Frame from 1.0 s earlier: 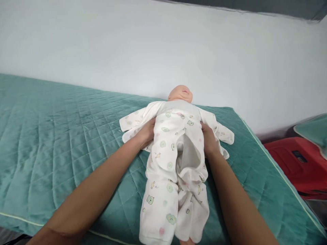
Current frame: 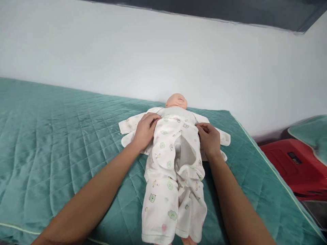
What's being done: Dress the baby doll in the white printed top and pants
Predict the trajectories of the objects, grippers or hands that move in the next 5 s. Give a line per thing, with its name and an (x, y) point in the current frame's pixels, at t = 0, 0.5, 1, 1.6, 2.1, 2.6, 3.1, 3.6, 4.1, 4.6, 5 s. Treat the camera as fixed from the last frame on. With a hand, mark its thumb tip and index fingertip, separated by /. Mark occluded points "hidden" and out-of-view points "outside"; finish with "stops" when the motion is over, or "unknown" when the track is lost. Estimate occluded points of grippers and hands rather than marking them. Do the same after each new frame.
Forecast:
white printed baby pants: (175, 169) (175, 170) (174, 169) (175, 159) (175, 160) (175, 158) stops
left hand: (158, 119)/(163, 120) (168, 121)/(165, 122) (168, 117)/(162, 121) (166, 108)/(163, 110) (165, 108)/(164, 110) (166, 110)/(169, 107) (166, 111)/(172, 109) (161, 118)/(166, 111) (148, 139)/(152, 128) (147, 218)/(151, 205) (153, 226)/(161, 221)
right hand: (197, 126)/(197, 125) (188, 124)/(189, 122) (184, 121)/(188, 125) (184, 110)/(188, 115) (185, 110)/(188, 115) (185, 111)/(185, 112) (187, 114)/(180, 111) (190, 121)/(185, 114) (198, 145)/(196, 132) (173, 214)/(169, 203) (171, 216)/(163, 216)

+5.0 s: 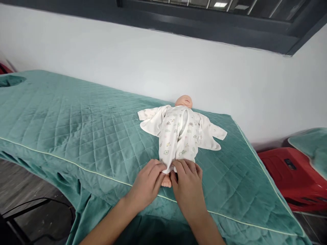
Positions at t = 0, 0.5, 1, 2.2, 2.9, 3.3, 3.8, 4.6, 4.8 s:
white printed baby pants: (178, 137) (179, 139) (179, 139) (182, 144) (181, 142) (180, 141) (180, 146) (180, 143) (180, 143)
left hand: (162, 172)/(168, 170) (158, 179)/(166, 172) (176, 173)/(182, 172) (179, 181)/(183, 182) (159, 177)/(164, 172) (155, 180)/(160, 177) (156, 138)/(159, 136) (178, 107)/(175, 111) (177, 105)/(172, 109)
right hand: (174, 170)/(169, 169) (183, 179)/(178, 176) (190, 175)/(189, 171) (199, 193)/(197, 189) (179, 181)/(179, 170) (176, 175)/(169, 177) (198, 144)/(196, 139) (192, 111)/(191, 114) (191, 113)/(191, 117)

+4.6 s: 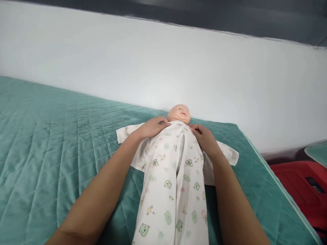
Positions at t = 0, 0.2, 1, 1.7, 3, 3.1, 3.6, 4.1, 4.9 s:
white printed baby pants: (175, 178) (174, 178) (173, 186) (173, 190) (177, 193) (176, 194) (173, 209) stops
white printed baby top: (142, 150) (142, 150) (142, 150) (142, 150) (142, 150) (142, 150) (142, 150) (161, 149) (174, 162)
left hand: (170, 123)/(166, 128) (168, 120)/(162, 125) (163, 126)/(172, 121) (158, 188)/(165, 166) (152, 187)/(160, 184) (152, 188)/(158, 185) (138, 172)/(147, 169) (128, 153)/(120, 151) (121, 152)/(120, 154)
right hand: (190, 128)/(189, 131) (189, 131)/(189, 135) (192, 130)/(185, 125) (195, 190)/(189, 174) (192, 189)/(188, 191) (193, 193)/(190, 196) (209, 217)/(201, 211) (221, 169)/(228, 180) (202, 199)/(195, 196)

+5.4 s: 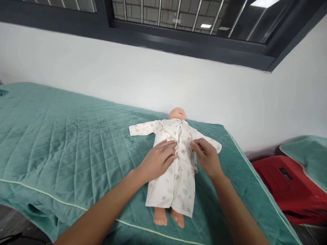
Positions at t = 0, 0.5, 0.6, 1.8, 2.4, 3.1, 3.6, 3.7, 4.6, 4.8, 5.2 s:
left hand: (175, 154)/(175, 157) (165, 123)/(166, 122) (169, 121)/(170, 121) (172, 120)/(172, 121) (179, 117)/(179, 118) (178, 119)/(177, 119) (177, 121)/(179, 117) (177, 122)/(179, 117) (175, 120)/(178, 122) stops
right hand: (192, 142)/(191, 147) (179, 120)/(183, 124) (180, 120)/(183, 125) (183, 119)/(181, 121) (184, 119)/(182, 118) (179, 121)/(177, 120) (178, 123)/(178, 120) (177, 123)/(178, 120) (179, 122)/(180, 122) stops

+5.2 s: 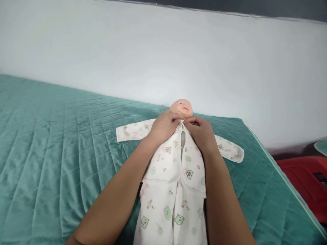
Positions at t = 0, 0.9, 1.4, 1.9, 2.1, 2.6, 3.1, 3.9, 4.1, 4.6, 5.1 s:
left hand: (178, 120)/(185, 119) (177, 117)/(184, 118) (175, 120)/(180, 121) (180, 131)/(180, 132) (181, 132)/(179, 134) (182, 128)/(181, 131) (184, 130)/(181, 133) (181, 130)/(182, 127) (179, 132)/(181, 127) (180, 146)/(179, 150) (183, 151)/(179, 154)
right hand: (185, 122)/(185, 123) (187, 119)/(184, 121) (186, 123)/(185, 124) (185, 132)/(186, 133) (187, 134)/(186, 132) (190, 131)/(188, 130) (184, 134)/(184, 130) (180, 138)/(182, 129) (179, 139)/(183, 130) (181, 155)/(188, 157) (188, 152)/(192, 159)

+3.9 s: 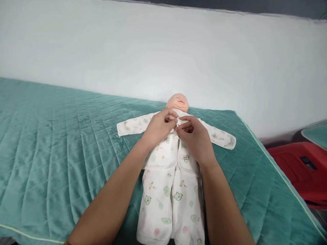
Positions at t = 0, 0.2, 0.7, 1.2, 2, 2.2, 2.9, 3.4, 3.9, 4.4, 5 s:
left hand: (177, 121)/(178, 118) (176, 122)/(178, 118) (177, 134)/(176, 138) (179, 138)/(177, 141) (182, 139)/(177, 139) (183, 138)/(178, 138) (183, 139)/(182, 133) (177, 139)/(180, 132) (175, 142)/(179, 133) (174, 133)/(173, 139) (141, 130)/(138, 116)
right hand: (177, 128)/(179, 120) (176, 129)/(179, 121) (178, 143)/(185, 144) (184, 139)/(188, 146) (180, 132)/(183, 142) (181, 131)/(183, 141) (182, 131)/(181, 134) (182, 131)/(180, 130) (185, 129)/(182, 130) (193, 124)/(193, 119) (211, 137)/(216, 127)

